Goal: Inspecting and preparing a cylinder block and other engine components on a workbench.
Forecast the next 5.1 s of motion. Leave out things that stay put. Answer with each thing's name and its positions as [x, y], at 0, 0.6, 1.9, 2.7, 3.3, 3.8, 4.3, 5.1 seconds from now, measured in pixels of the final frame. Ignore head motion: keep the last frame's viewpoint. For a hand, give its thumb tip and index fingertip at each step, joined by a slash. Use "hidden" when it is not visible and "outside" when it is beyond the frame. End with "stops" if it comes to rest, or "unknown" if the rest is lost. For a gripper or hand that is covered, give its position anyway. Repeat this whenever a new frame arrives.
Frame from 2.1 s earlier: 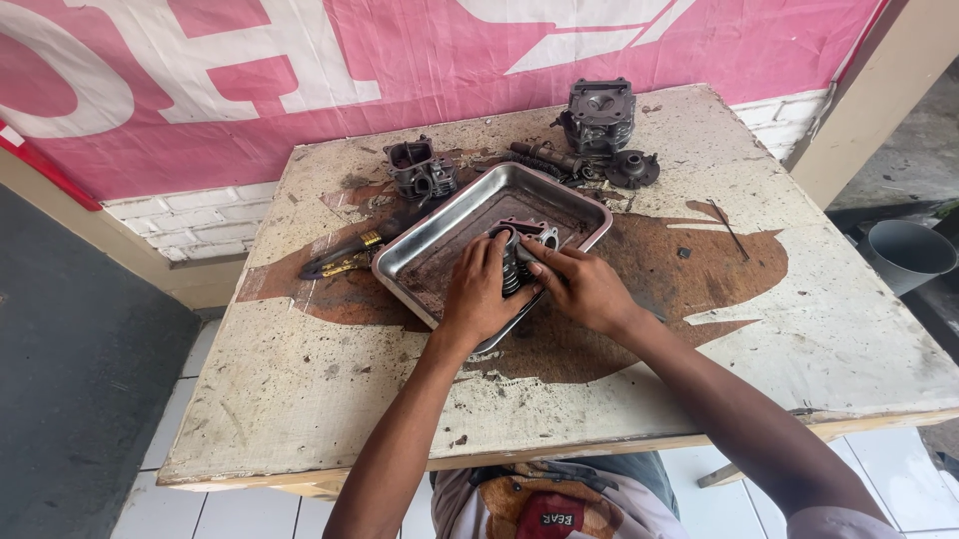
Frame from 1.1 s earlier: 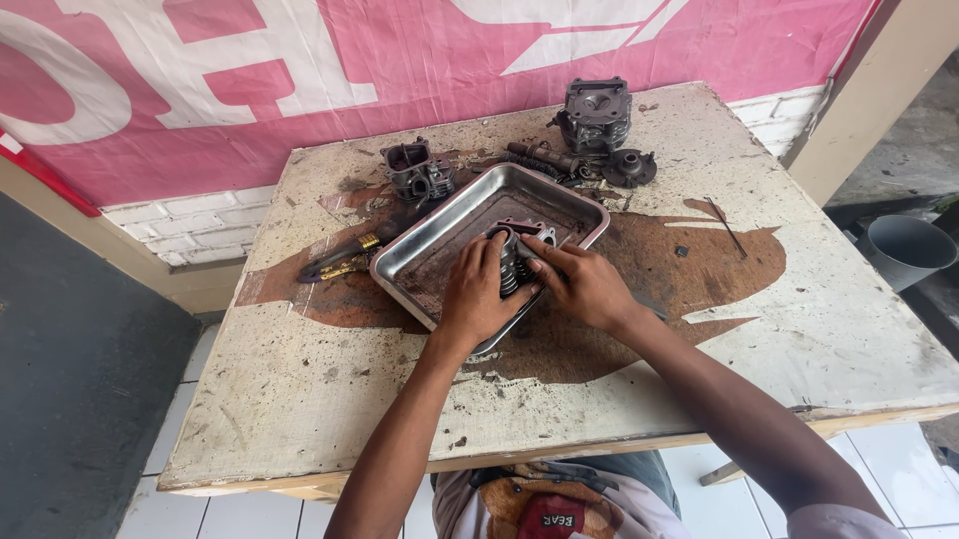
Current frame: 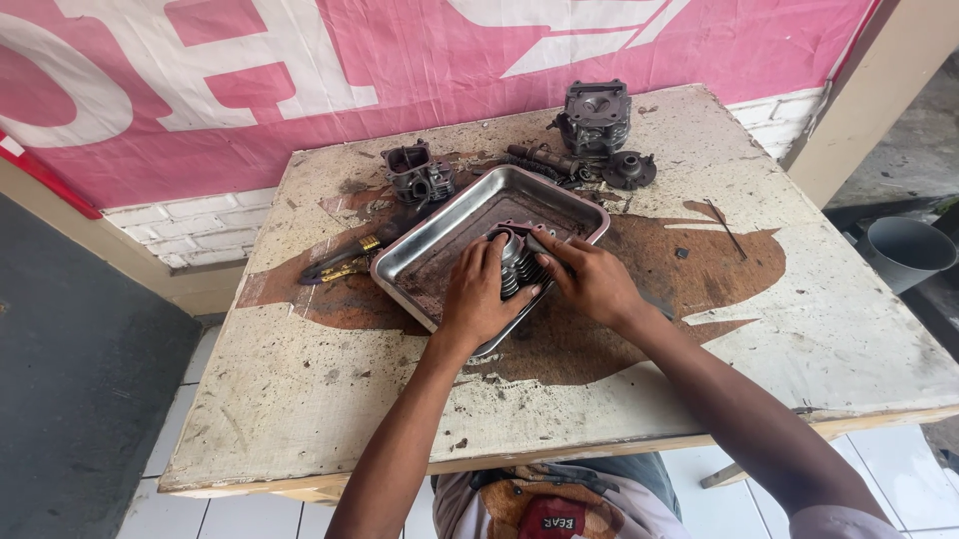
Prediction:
left hand: [533, 292]/[504, 235] [531, 293]/[505, 237] [533, 293]/[504, 236] [534, 293]/[505, 236] [535, 294]/[504, 237] [526, 520]/[533, 523] [441, 494]/[455, 479] [463, 521]/[478, 505]

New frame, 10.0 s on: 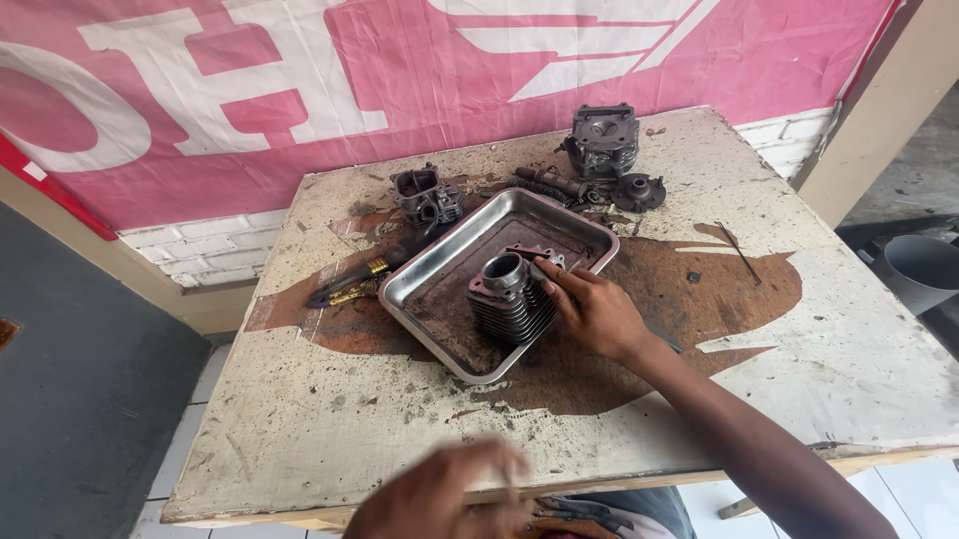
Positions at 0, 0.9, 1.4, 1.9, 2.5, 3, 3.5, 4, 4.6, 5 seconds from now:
left hand: [530, 512]/[516, 494] [532, 303]/[507, 267] [530, 297]/[509, 264] [527, 296]/[509, 265] [530, 294]/[509, 270] [528, 296]/[511, 277] [530, 296]/[509, 276] [532, 307]/[506, 272] stops
right hand: [547, 288]/[539, 258] [542, 291]/[531, 264] [544, 289]/[533, 265] [541, 292]/[529, 263] [542, 291]/[533, 262] [543, 292]/[534, 261] [540, 293]/[528, 263] [536, 297]/[523, 270] [542, 291]/[529, 264] [540, 293]/[527, 263]

